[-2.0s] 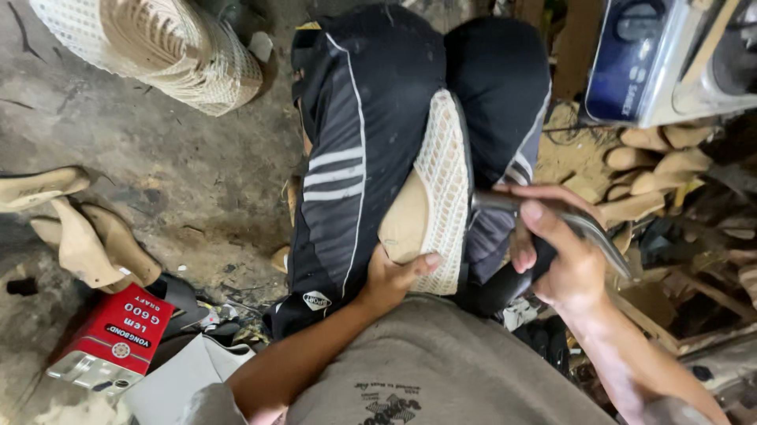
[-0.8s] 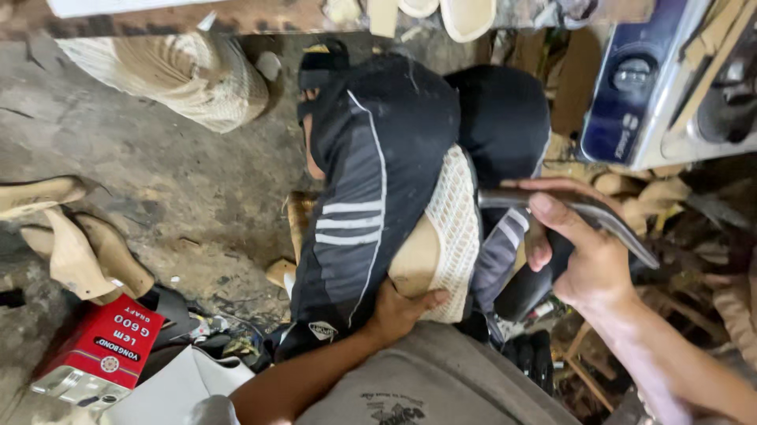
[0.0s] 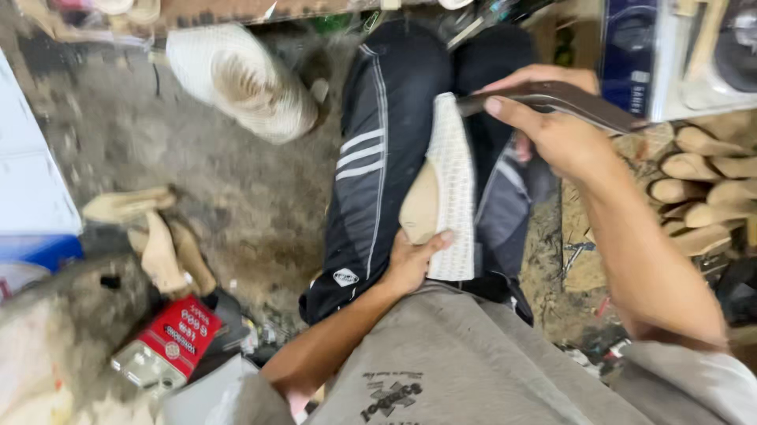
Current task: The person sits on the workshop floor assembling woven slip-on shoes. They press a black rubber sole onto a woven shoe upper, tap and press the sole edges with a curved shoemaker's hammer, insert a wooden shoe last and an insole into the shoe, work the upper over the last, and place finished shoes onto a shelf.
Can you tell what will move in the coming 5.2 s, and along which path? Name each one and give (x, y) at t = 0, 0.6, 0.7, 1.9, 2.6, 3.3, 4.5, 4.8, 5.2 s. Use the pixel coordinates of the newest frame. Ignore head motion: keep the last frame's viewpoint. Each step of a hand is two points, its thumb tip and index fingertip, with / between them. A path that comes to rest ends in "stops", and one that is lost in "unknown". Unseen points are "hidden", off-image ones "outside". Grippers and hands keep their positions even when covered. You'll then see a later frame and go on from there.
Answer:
white woven shoe with black sole: (447, 191) (428, 88) (428, 83) (406, 71) (424, 59) (428, 63) (442, 58) (455, 54) (448, 54)
curved shoemaker's hammer with black handle: (554, 104) (638, 195) (648, 187) (514, 74) (463, 155) (510, 144) (744, 128) (467, 141) (549, 185)
left hand: (452, 240)/(451, 219) (359, 83)/(338, 51) (360, 70)/(339, 37) (380, 65)/(353, 37) (327, 31)/(333, 28) (333, 35)/(340, 34) (389, 81)/(358, 15) (404, 81)/(370, 8) (399, 83)/(363, 12)
right hand: (487, 105)/(485, 92) (553, 148)/(553, 127) (550, 140)/(549, 118) (463, 102)/(455, 74) (426, 133)/(436, 108) (464, 135)/(464, 155) (621, 132)/(586, 143) (417, 112)/(420, 125) (485, 162)/(470, 124)

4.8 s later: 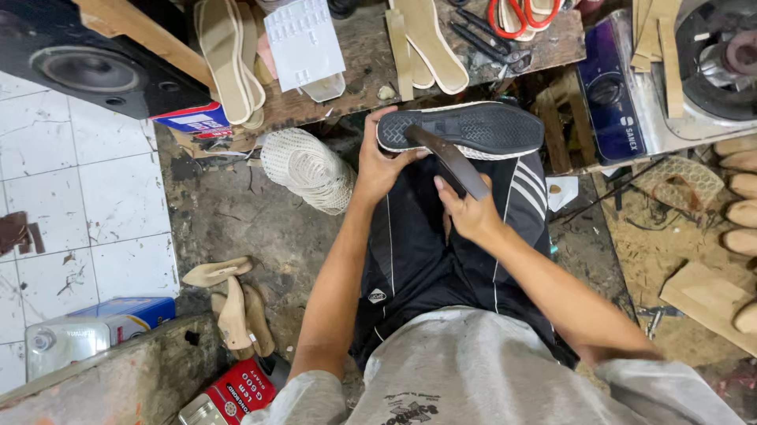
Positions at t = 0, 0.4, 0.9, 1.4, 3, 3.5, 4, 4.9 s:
white woven shoe with black sole: (461, 130) (456, 131) (455, 128) (436, 147) (484, 153) hidden hidden hidden
curved shoemaker's hammer with black handle: (452, 163) (484, 161) (438, 162) (597, 166) (483, 322) (483, 322) (483, 322) (527, 183)
left hand: (425, 153)/(396, 109) (422, 155)/(392, 112) (419, 156)/(388, 113) (436, 199)/(416, 146) (426, 221)/(398, 184) (406, 213)/(406, 199) (393, 216)/(394, 203) (384, 204)/(373, 182)
right hand: (430, 166)/(436, 177) (476, 184)/(466, 165) (419, 179)/(427, 168) (562, 179)/(559, 189) (530, 165)/(505, 132) unknown

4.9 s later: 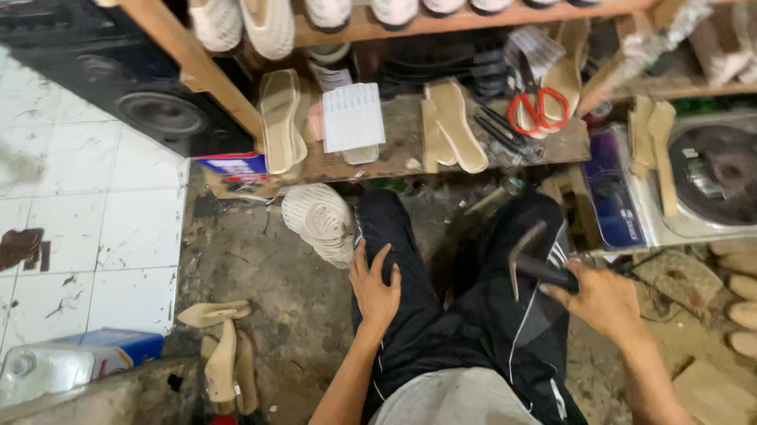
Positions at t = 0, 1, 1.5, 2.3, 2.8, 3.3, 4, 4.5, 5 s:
curved shoemaker's hammer with black handle: (535, 267) (567, 159) stops
wooden shoe last: outside outside outside outside outside outside outside outside (332, 123)
thin metal hook rod: hidden hidden (644, 315) (584, 193) (437, 237) (444, 247) (449, 241) (437, 242) (436, 247)
left hand: (396, 268)/(388, 246) (380, 280)/(375, 259) (387, 276)/(379, 254) (386, 282)/(375, 263) (390, 300)/(375, 277) (400, 303)/(387, 279) (399, 301)/(387, 279) (337, 190)/(320, 165) outside
right hand: (547, 295)/(566, 278) (637, 240)/(679, 229) (721, 318)/(706, 310) (577, 191)/(563, 200) (430, 212)/(422, 222) (429, 241)/(423, 232) (437, 230)/(430, 223) (427, 239)/(416, 224) (453, 268)/(449, 251)

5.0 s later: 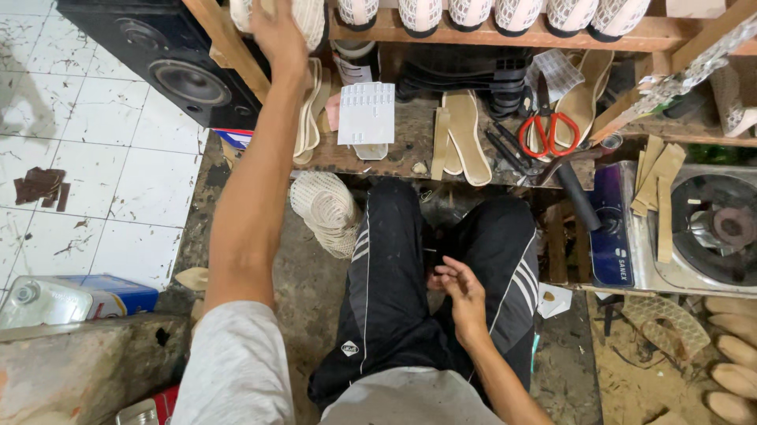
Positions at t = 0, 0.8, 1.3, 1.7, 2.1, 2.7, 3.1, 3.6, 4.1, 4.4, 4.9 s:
white woven shoe with black sole: (303, 19) (479, 308) (478, 304) (456, 308) (450, 304) (444, 316) (441, 321) (440, 324) (439, 332) (439, 324) (445, 304)
wooden shoe last: (360, 123) (444, 287) (444, 288) hidden hidden hidden hidden hidden hidden hidden hidden
thin metal hook rod: (431, 250) (439, 256) (443, 260) hidden hidden hidden hidden hidden hidden hidden hidden
left hand: outside (412, 269)/(429, 279) (436, 248)/(456, 249) (439, 247)/(424, 235) (447, 220)/(450, 226) (439, 226)/(444, 227) (436, 226)/(444, 229) (435, 228)/(441, 230) (432, 238)/(440, 239) (434, 228)/(442, 230) (450, 222)/(457, 229)
right hand: (444, 273)/(443, 256) (491, 336)/(478, 319) (501, 314)/(463, 320) (477, 268)/(473, 265) (439, 219)/(432, 226) (438, 231)/(435, 241) (436, 233)/(433, 246) (435, 236)/(432, 248) (434, 244)/(433, 257) (431, 234)/(427, 246) (429, 219)/(423, 221)

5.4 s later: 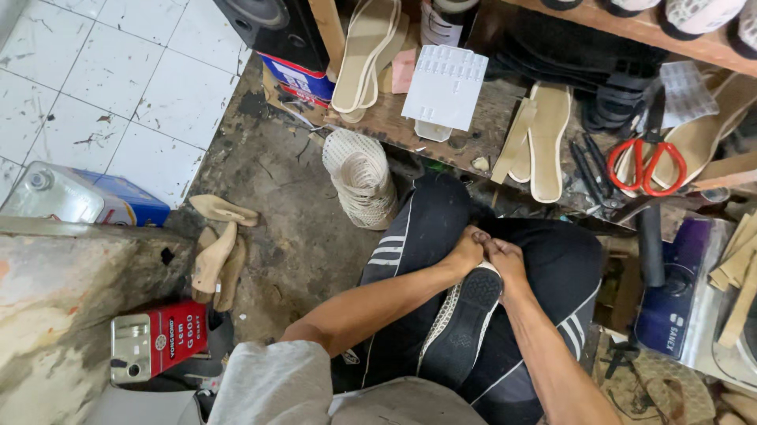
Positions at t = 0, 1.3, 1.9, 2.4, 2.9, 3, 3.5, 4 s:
white woven shoe with black sole: (461, 325) (474, 330) (551, 336) (471, 263) (446, 208) (463, 210) (473, 227) (460, 217)
wooden shoe last: hidden hidden (488, 322) (475, 352) (459, 391) stops
left hand: (486, 232)/(493, 230) (519, 298)/(522, 284) (517, 243)/(547, 240) (407, 235)/(475, 233) (399, 195)/(473, 192) (415, 199)/(489, 201) (441, 209)/(497, 224) (438, 202)/(493, 206)
right hand: (481, 233)/(474, 241) (535, 266)/(516, 260) (583, 366)/(543, 314) (487, 296)/(492, 256) (469, 356)/(482, 333) (454, 350)/(463, 336) (459, 360)/(452, 335) (499, 366)/(507, 356)

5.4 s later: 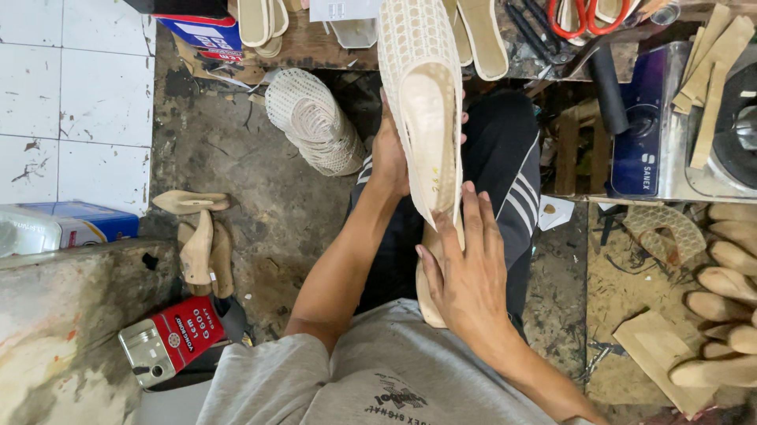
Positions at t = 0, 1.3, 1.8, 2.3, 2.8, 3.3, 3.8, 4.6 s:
white woven shoe with black sole: (423, 109) (405, 101) (388, 97) (405, 104) (418, 110) (427, 127) (516, 163) (572, 302)
wooden shoe last: (431, 274) (438, 262) (447, 227) (439, 259) stops
left hand: (380, 89)/(445, 78) (346, 81)/(412, 59) (349, 78)/(394, 57) (359, 96)/(397, 76) (364, 93)/(432, 72) (371, 81)/(443, 58) (473, 92)/(506, 64) (411, 163)/(415, 142)
right hand: (424, 250)/(441, 211) (428, 264)/(440, 229) (421, 280)/(419, 247) (443, 229)/(440, 203) (436, 246)/(455, 204) (430, 253)/(439, 226) (485, 282)/(506, 280) (544, 310)/(559, 312)

